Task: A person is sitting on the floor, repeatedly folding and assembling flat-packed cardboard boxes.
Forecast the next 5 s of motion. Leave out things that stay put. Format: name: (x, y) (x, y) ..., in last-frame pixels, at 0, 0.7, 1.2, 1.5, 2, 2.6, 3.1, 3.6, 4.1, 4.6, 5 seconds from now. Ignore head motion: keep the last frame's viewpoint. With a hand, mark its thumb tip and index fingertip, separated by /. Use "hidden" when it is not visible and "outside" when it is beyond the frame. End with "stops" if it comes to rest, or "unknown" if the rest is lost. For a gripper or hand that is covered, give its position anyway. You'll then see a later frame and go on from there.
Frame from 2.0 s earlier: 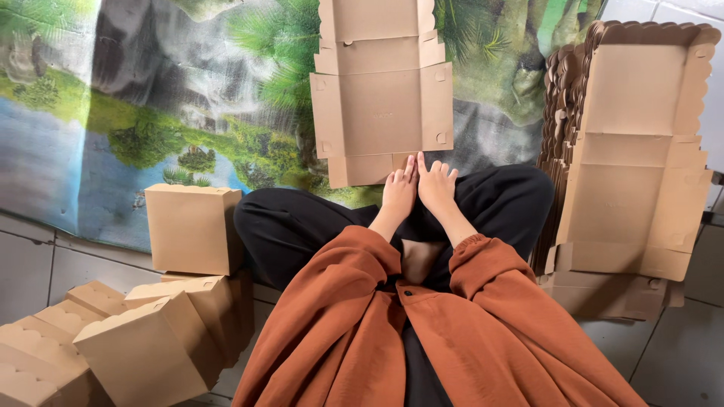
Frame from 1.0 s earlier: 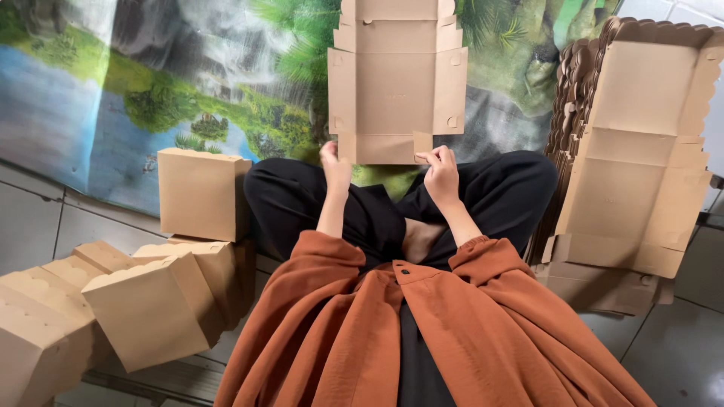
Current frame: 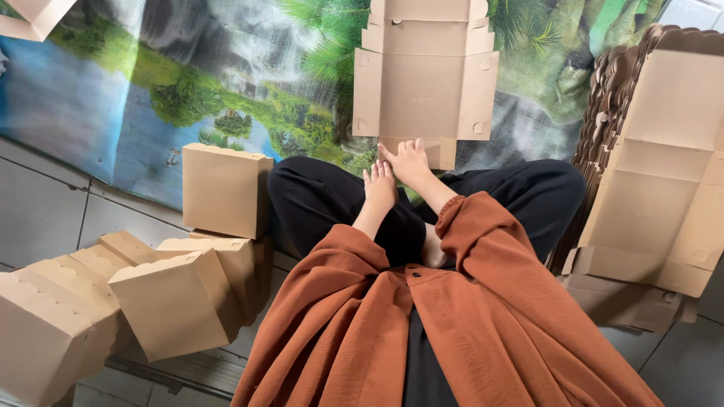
unfolded brown cardboard box blank: (424, 51) (424, 53) (427, 54) (427, 51) (434, 61) (430, 92) (427, 82) (423, 79) (421, 76) (422, 81) (426, 71)
left hand: (392, 189)/(384, 163) (387, 180)/(389, 179) (383, 177)/(381, 157) (387, 181)/(378, 153) (399, 175)/(395, 154) (403, 165)/(394, 169) (417, 180)/(423, 161) (414, 183)/(420, 159) (405, 188)/(416, 156) (392, 171)/(386, 152) (404, 173)/(404, 172)
right hand: (389, 160)/(378, 146) (422, 179)/(404, 159) (433, 186)/(442, 138) (439, 169)/(424, 143) (456, 150)/(447, 152) (449, 177)/(446, 170) (442, 185)/(423, 150) (437, 191)/(428, 155) (473, 164)/(480, 125) (414, 175)/(417, 169) (416, 147)/(439, 153)

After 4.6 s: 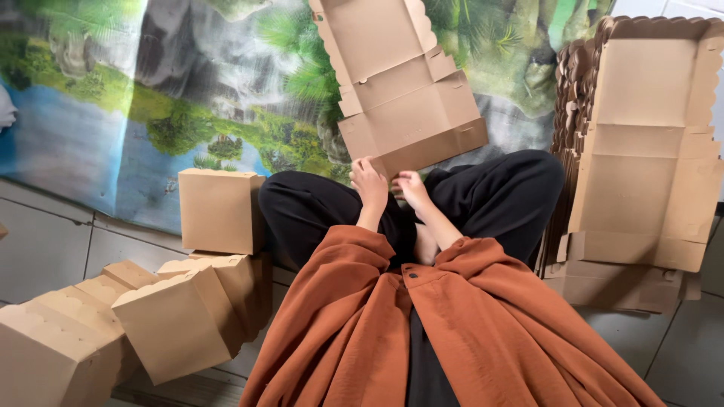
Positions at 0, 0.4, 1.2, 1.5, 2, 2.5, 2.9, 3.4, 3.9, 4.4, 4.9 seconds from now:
unfolded brown cardboard box blank: (396, 88) (397, 77) (374, 93) (374, 103) (372, 101) (375, 101) (373, 101) (374, 101) (373, 102) (385, 99) (424, 97)
left hand: (379, 176)/(370, 158) (389, 175)/(388, 174) (386, 170)/(392, 157) (383, 170)/(387, 151) (384, 178)/(385, 151) (387, 161)/(399, 140) (391, 162)/(397, 140) (388, 163)/(395, 139) (389, 167)/(397, 138) (375, 167)/(386, 148) (386, 178)/(402, 153)
right hand: (399, 177)/(403, 172) (396, 149)/(420, 153) (460, 141)/(476, 112) (487, 117)/(495, 100) (423, 175)/(409, 162) (421, 165)/(403, 133) (439, 159)/(417, 130) (468, 145)/(458, 116) (445, 130)/(437, 105) (433, 123)/(431, 123) (442, 178)/(435, 175)

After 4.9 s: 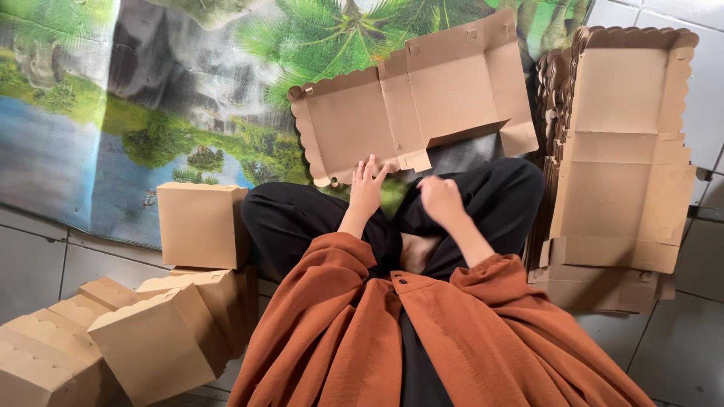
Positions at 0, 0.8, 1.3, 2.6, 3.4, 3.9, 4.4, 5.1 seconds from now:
unfolded brown cardboard box blank: (407, 109) (406, 105) (406, 107) (420, 90) (423, 88) (428, 98) (390, 61) (394, 56)
left hand: (372, 189)/(387, 164) (376, 188)/(389, 162) (367, 186)/(373, 159) (355, 173)/(359, 156) (362, 178)/(364, 155) (372, 179)/(369, 181) (390, 186)/(393, 176) (386, 196)/(391, 170)
right hand: (427, 189)/(420, 186) (414, 174)/(403, 147) (419, 174)/(407, 146) (389, 184)/(376, 154) (423, 157)/(406, 133) (388, 172)/(408, 164) (425, 152)/(429, 129) (431, 185)/(425, 164)

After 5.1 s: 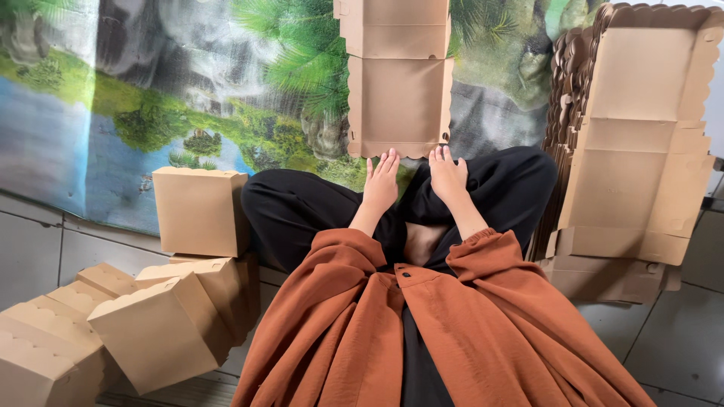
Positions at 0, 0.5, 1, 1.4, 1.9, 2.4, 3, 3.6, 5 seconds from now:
unfolded brown cardboard box blank: (404, 33) (402, 29) (398, 29) (397, 30) (399, 32) (400, 46) (401, 47) (400, 47) (363, 67)
left hand: (392, 184)/(398, 156) (390, 180)/(399, 154) (361, 172)/(341, 145) (378, 177)/(371, 148) (378, 185)/(373, 150) (385, 176)/(379, 159) (398, 184)/(401, 153) (403, 183)/(400, 149) (408, 179)/(411, 177)
right hand: (438, 172)/(433, 150) (430, 178)/(430, 150) (430, 179)/(430, 149) (429, 177)/(430, 149) (433, 154)/(430, 155) (434, 155)/(435, 158) (429, 155)/(429, 143) (421, 178)/(403, 149) (412, 154)/(430, 144)

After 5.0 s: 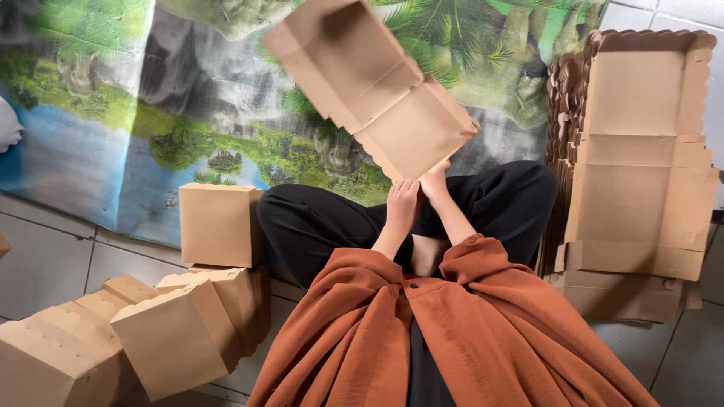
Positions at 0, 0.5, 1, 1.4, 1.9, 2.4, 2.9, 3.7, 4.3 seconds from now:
unfolded brown cardboard box blank: (373, 88) (386, 123) (386, 122) (386, 119) (384, 120) (387, 119) (404, 114) (404, 109) (431, 98)
left hand: (416, 188)/(418, 186) (370, 171)/(376, 157) (394, 180)/(399, 153) (402, 175)/(414, 151) (401, 180)/(411, 149) (400, 174)/(408, 144) (375, 171)/(381, 149) (381, 168)/(384, 145) (363, 169)/(372, 147)
right hand: (419, 167)/(437, 158) (492, 126)/(507, 111) (433, 170)/(431, 145) (438, 177)/(417, 149) (471, 162)/(461, 139) (471, 158)/(469, 136) (428, 182)/(420, 176) (419, 171)/(407, 141) (452, 165)/(443, 129)

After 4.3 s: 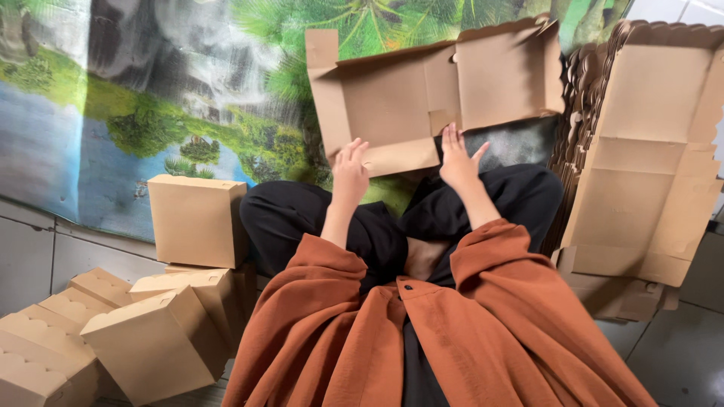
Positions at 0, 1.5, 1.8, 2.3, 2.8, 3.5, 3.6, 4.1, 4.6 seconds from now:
unfolded brown cardboard box blank: (437, 92) (444, 89) (445, 86) (450, 100) (437, 103) (406, 69) (409, 67) (400, 65) (400, 63)
left hand: (357, 169)/(367, 144) (371, 172)/(369, 146) (372, 171)/(369, 145) (368, 154)/(363, 143) (387, 196)/(387, 197) (364, 182)/(335, 169) (364, 186)/(345, 171) (382, 206)/(386, 177) (379, 207)/(383, 173)
right hand: (454, 168)/(446, 127) (421, 168)/(403, 136) (440, 163)/(428, 130) (436, 181)/(429, 163) (400, 172)/(427, 155) (473, 163)/(497, 139) (474, 172)/(491, 151) (431, 191)/(433, 167) (436, 186)/(434, 163)

